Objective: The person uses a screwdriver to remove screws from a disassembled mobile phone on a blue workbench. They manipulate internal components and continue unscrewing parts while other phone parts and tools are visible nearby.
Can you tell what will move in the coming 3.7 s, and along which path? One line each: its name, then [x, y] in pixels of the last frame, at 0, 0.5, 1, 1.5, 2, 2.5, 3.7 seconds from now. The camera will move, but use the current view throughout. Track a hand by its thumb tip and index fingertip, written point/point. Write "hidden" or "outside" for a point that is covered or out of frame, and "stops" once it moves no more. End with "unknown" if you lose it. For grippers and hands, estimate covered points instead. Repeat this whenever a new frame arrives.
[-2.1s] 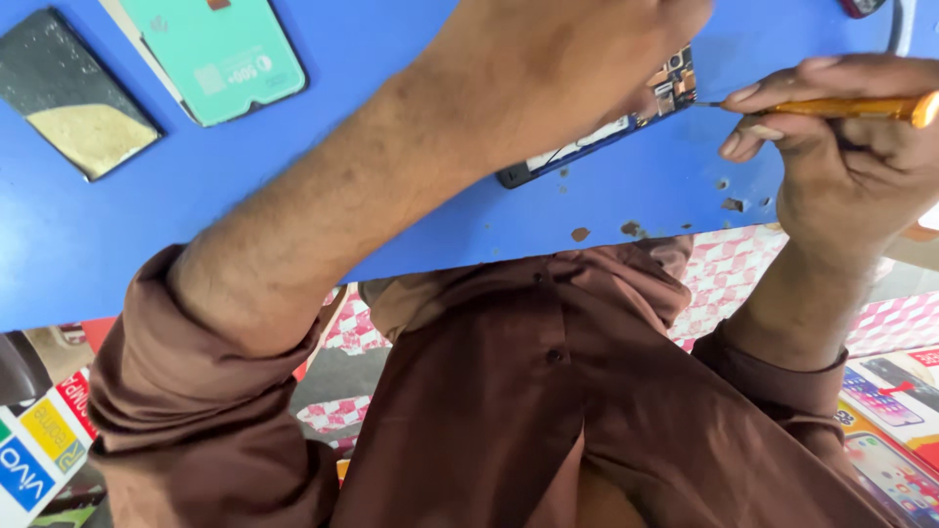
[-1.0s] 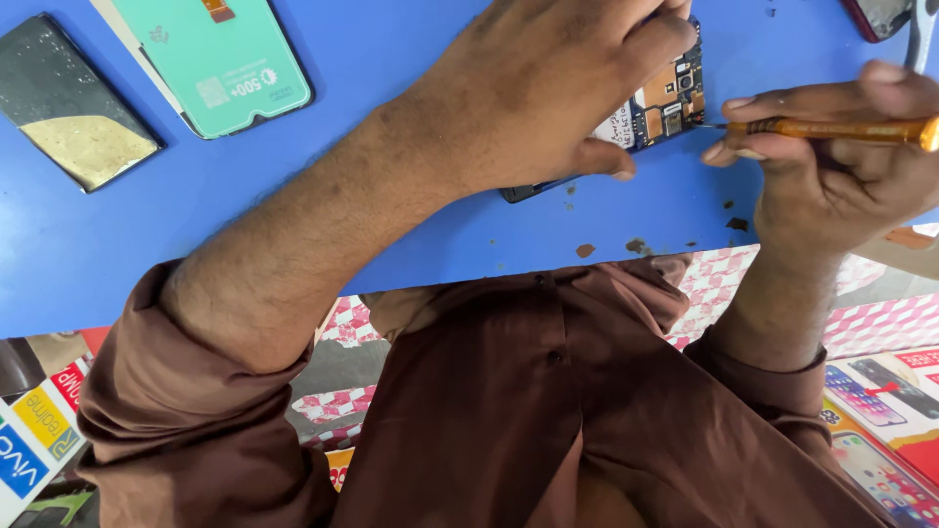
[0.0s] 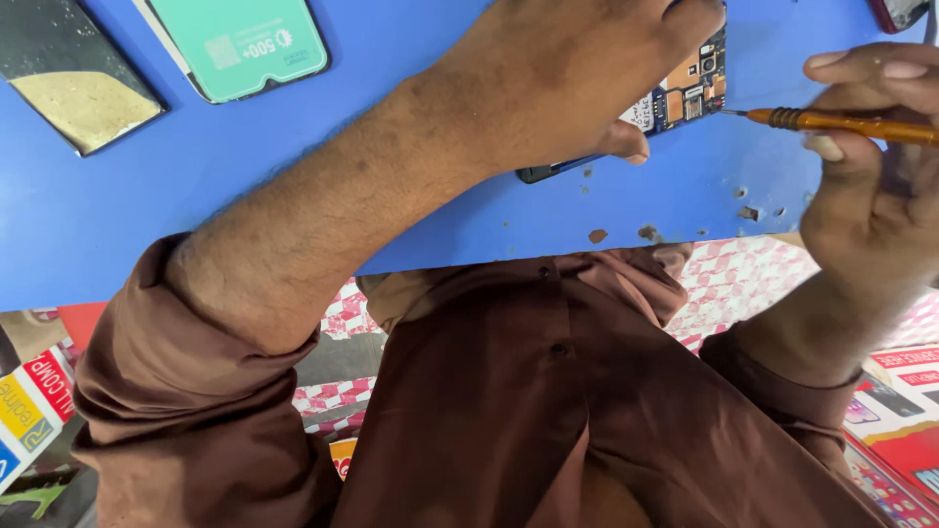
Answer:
orange precision screwdriver: [844, 123] [842, 131] [842, 128] [839, 129] [840, 103] [829, 112] [839, 126]
right hand: [727, 152]/[798, 136] [731, 145]/[800, 131] [744, 128]/[812, 120] [764, 122]/[833, 114] [771, 110]/[835, 86] [751, 132]/[869, 68] [773, 129]/[841, 102]

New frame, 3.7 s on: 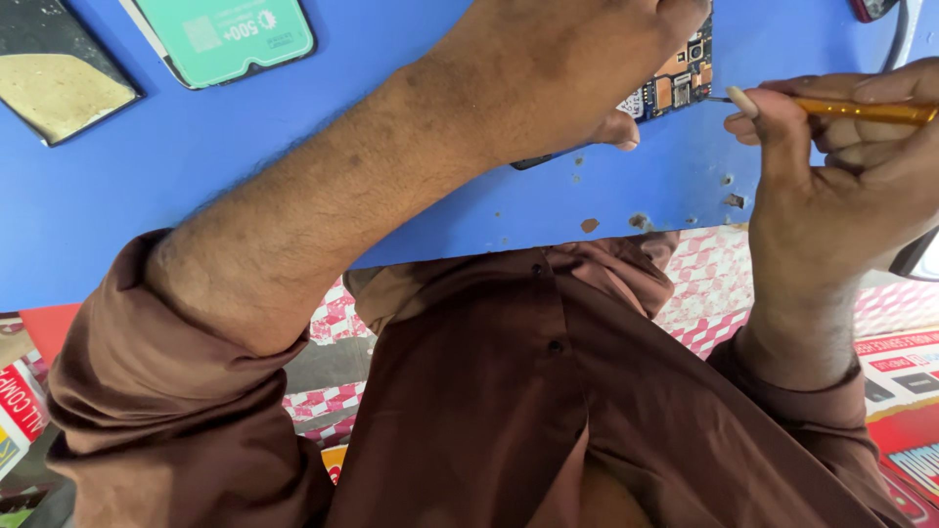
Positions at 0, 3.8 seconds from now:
orange precision screwdriver: [836, 109] [839, 88]
right hand: [772, 114]/[838, 86] [898, 80]/[836, 81]

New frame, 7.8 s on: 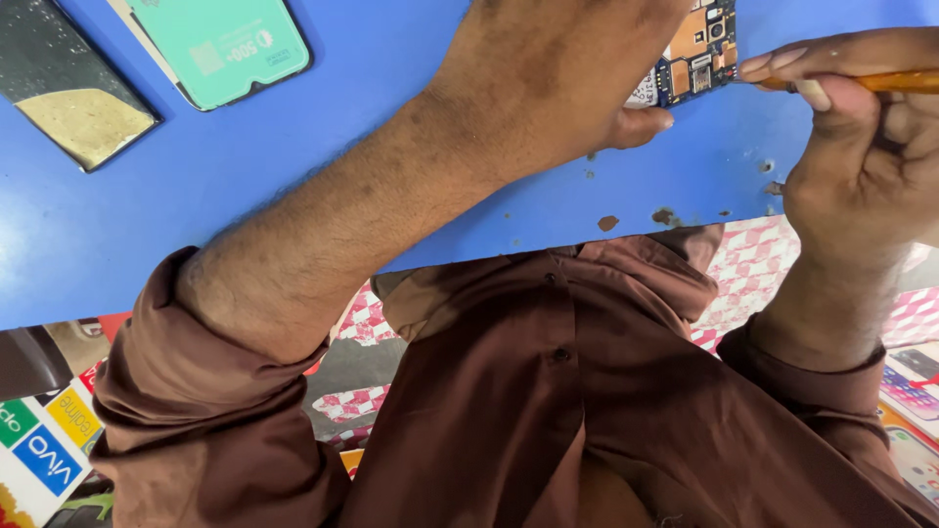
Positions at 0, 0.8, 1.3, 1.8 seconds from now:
orange precision screwdriver: [866, 82] [849, 75] [844, 64] [862, 101]
right hand: [822, 73]/[801, 77] [837, 77]/[804, 87] [796, 68]/[792, 75] [761, 92]/[784, 94]

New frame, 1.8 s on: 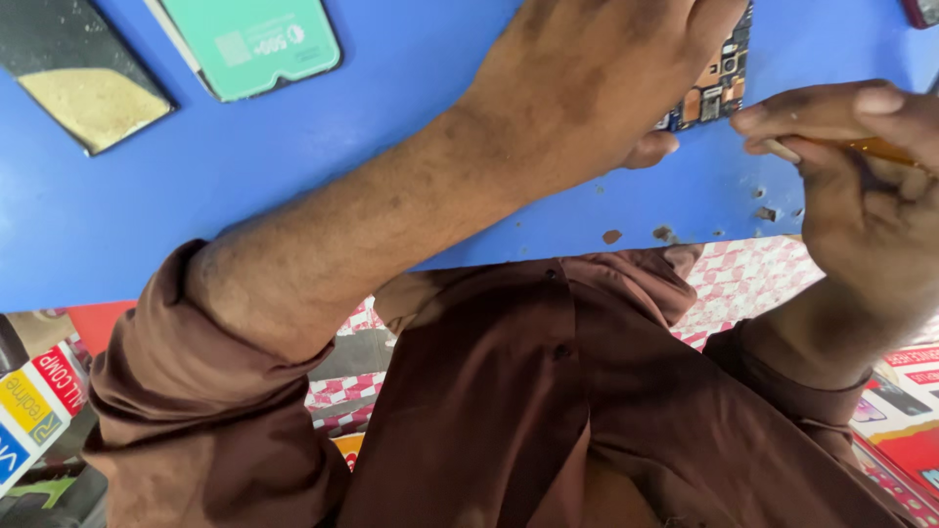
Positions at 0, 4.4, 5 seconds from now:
orange precision screwdriver: [866, 145] [741, 152] [765, 154]
right hand: [774, 129]/[794, 132] [746, 140]/[748, 128] [748, 145]/[753, 132]

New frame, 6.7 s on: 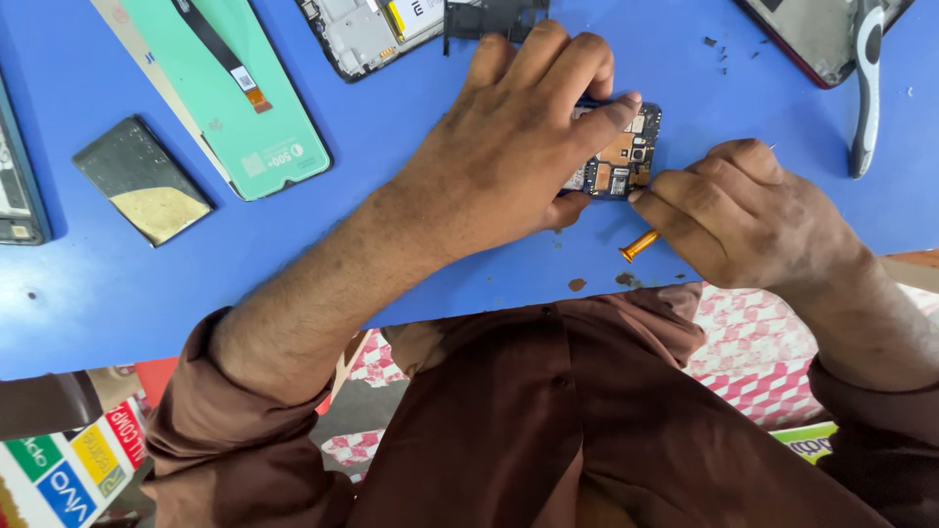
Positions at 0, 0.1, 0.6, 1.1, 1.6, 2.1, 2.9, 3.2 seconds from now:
orange precision screwdriver: [646, 241] [653, 233] [676, 215] [670, 215] stops
left hand: [577, 199]/[631, 105] [576, 198]/[630, 101] [583, 188]/[616, 86] [581, 186]/[611, 86] [584, 183]/[611, 84] [582, 184]/[612, 84] [580, 186]/[607, 88] [582, 185]/[605, 88]
right hand: [656, 196]/[643, 181] [663, 196]/[655, 181] [646, 182]/[661, 170] [648, 173]/[654, 171] stops

